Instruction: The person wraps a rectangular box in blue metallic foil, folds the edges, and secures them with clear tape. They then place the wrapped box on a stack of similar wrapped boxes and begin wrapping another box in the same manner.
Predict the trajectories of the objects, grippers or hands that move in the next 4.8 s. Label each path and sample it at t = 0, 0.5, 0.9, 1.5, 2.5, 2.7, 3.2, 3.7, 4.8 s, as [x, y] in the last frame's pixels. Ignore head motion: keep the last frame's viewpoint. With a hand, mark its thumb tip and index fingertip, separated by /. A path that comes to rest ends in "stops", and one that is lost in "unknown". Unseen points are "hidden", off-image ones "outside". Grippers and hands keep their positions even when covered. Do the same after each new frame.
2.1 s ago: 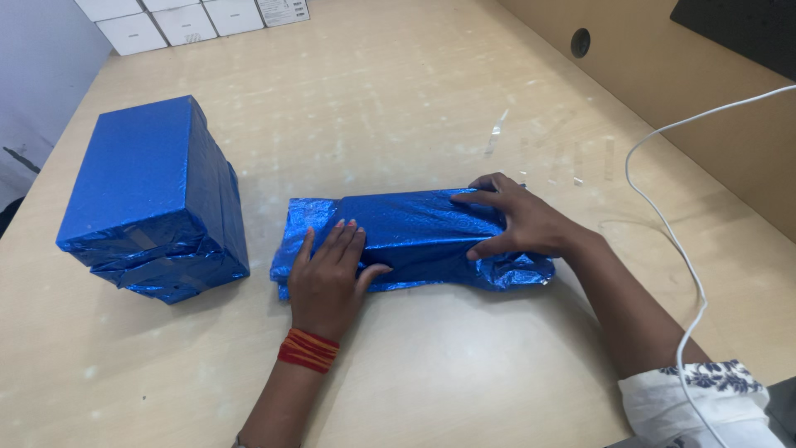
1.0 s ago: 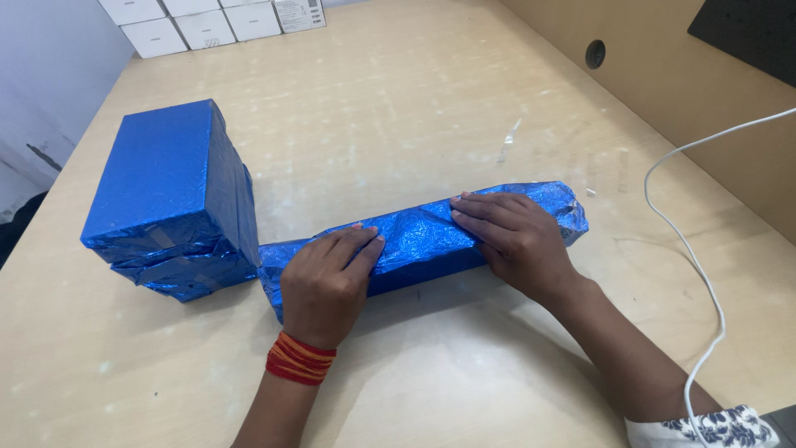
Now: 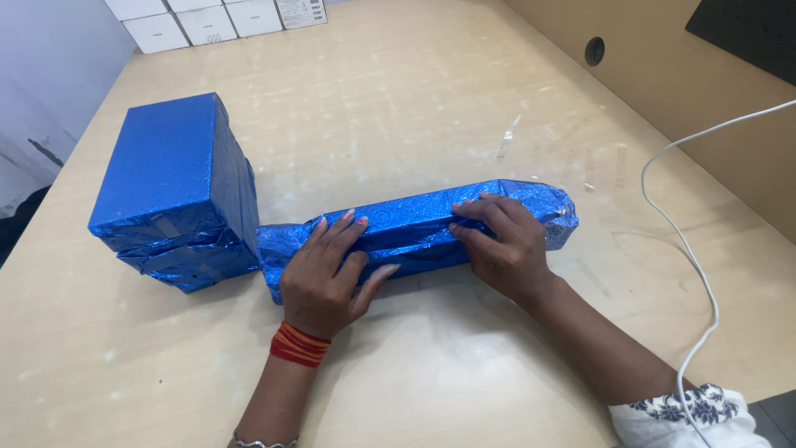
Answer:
long box in blue metallic foil: [417, 234] [414, 234] [416, 233] [416, 233] [414, 232] [407, 228] [408, 225] [412, 238] [424, 253]
left hand: [392, 262]/[365, 257] [381, 244]/[373, 217] [386, 259]/[373, 215] [373, 236]/[380, 233] [379, 234]/[382, 231] [395, 249]/[378, 236] [390, 224]/[373, 190] [384, 211]/[378, 206] [423, 297]/[391, 238]
right hand: [459, 230]/[456, 229] [457, 229]/[456, 229] [457, 234]/[458, 224] [467, 226]/[450, 215] [442, 224]/[441, 186] [438, 220]/[426, 185] [435, 222]/[429, 185] [437, 210]/[429, 191] [459, 265]/[459, 224]

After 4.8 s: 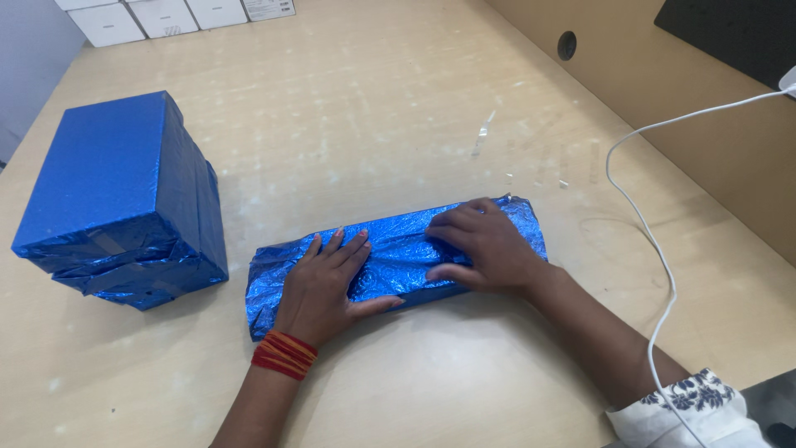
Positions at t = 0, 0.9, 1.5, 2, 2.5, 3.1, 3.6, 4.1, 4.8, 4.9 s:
strip of clear tape: [563, 169] [567, 173] [571, 167] [588, 128] [578, 96] [401, 198] [409, 225] [410, 229] [419, 239] [419, 229]
right hand: [434, 272]/[434, 229] [565, 184]/[570, 180] [573, 176]/[573, 174] [595, 133]/[595, 134] [584, 100]/[585, 100] [408, 195]/[408, 196] [417, 233]/[418, 230] [421, 245]/[420, 243] [441, 259]/[430, 247] [432, 238]/[423, 224]

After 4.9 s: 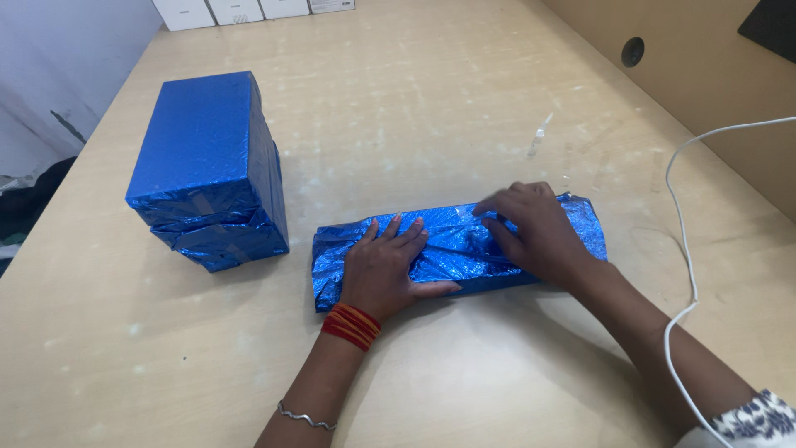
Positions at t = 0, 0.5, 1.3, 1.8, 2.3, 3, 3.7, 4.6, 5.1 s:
long box in blue metallic foil: [456, 251] [453, 250] [454, 256] [454, 253] [454, 253] [441, 249] [437, 258] [438, 260] [437, 248]
strip of clear tape: [479, 218] [467, 222] [446, 228] [450, 225] [450, 226] [438, 224] [443, 228] [466, 248] [460, 236]
left hand: [456, 294]/[421, 235] [456, 294]/[420, 234] [440, 290]/[419, 244] [415, 283]/[429, 243] [437, 294]/[436, 236] [406, 269]/[408, 223] [384, 263]/[416, 221] [431, 313]/[432, 248] [424, 326]/[433, 255]
right hand: [488, 229]/[479, 216] [469, 234]/[452, 207] [493, 234]/[471, 211] [480, 250]/[466, 216] [473, 267]/[466, 213] [470, 286]/[462, 207] [469, 252]/[458, 227] [482, 272]/[472, 230] [474, 296]/[457, 256]

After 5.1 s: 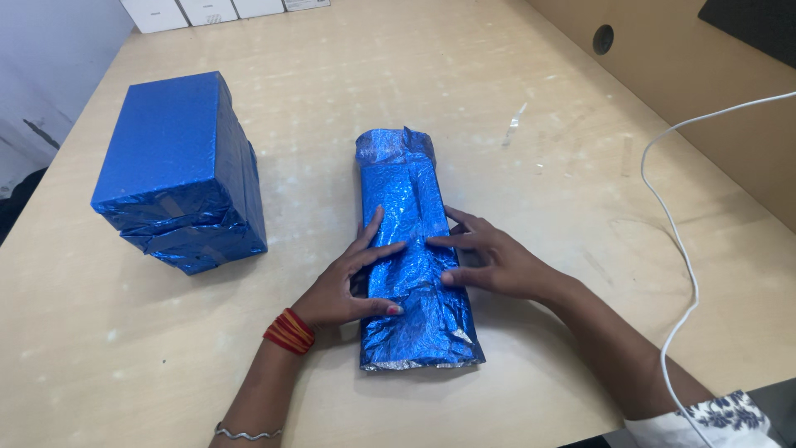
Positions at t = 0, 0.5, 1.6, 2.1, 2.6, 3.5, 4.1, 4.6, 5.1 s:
long box in blue metallic foil: [409, 239] [407, 204] stops
strip of clear tape: [432, 227] [430, 193] [428, 193] [428, 193] [425, 194] [427, 194] [424, 198] [426, 196] [429, 194]
left hand: [398, 317]/[405, 247] [402, 263]/[385, 213] [423, 299]/[424, 297] [422, 301]/[425, 299] [448, 313]/[441, 266] [453, 320]/[438, 268] [444, 318]/[440, 273] [389, 267]/[378, 241] [387, 265]/[367, 273]
right hand: [447, 285]/[429, 246] [443, 257]/[429, 221] [444, 248]/[436, 237] [439, 257]/[437, 240] [433, 284]/[433, 208] [447, 247]/[451, 225] [427, 260]/[427, 247] [429, 264]/[423, 240] [434, 259]/[432, 238]

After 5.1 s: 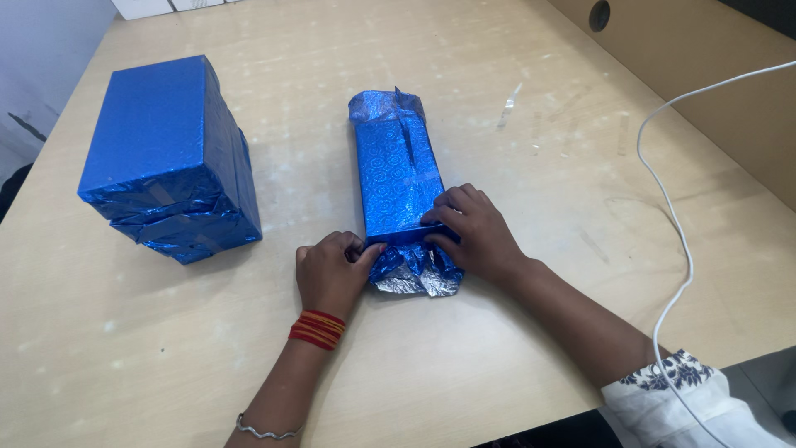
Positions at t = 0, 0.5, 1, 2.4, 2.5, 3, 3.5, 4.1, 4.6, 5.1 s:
left hand: [382, 249]/[362, 258] [389, 251]/[375, 254] [413, 263]/[404, 248] [396, 287]/[397, 250] [394, 280]/[400, 241] [381, 247]/[379, 223] [393, 247]/[383, 225] [394, 246]/[380, 193] [395, 239]/[388, 185] [397, 236]/[390, 184]
right hand: [429, 242]/[427, 220] [429, 242]/[429, 226] [429, 245]/[425, 232] [407, 281]/[417, 244] [408, 291]/[409, 265] [407, 286]/[419, 283] [404, 289]/[415, 283] [435, 195]/[429, 171] [412, 103]/[433, 120] [408, 99]/[436, 101]

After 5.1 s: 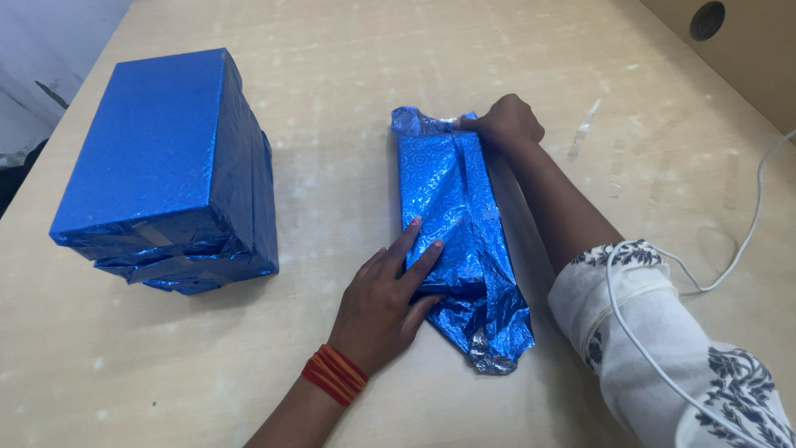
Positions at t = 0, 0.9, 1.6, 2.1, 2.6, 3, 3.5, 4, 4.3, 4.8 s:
long box in blue metallic foil: [453, 227] [452, 232] [456, 231] [456, 232] [440, 219] [441, 221] [440, 222] [439, 215] stops
strip of clear tape: [483, 214] [481, 220] [486, 230] [486, 229] [470, 217] [471, 218] [470, 219] [469, 211] stops
left hand: [440, 302]/[438, 242] [441, 305]/[433, 238] [441, 303]/[463, 270] [440, 300]/[453, 264] [428, 289]/[467, 249] [435, 289]/[465, 250] [471, 296]/[491, 284] [466, 296]/[495, 284] [467, 297]/[489, 284] [469, 302]/[492, 280]
right hand: [463, 123]/[494, 128] [420, 125]/[430, 110] [495, 305]/[486, 281] [494, 298]/[523, 256] [499, 302]/[520, 271] [477, 323]/[493, 309] [481, 342]/[488, 318] [501, 278]/[515, 271] [494, 299]/[495, 284] [488, 337]/[481, 311]

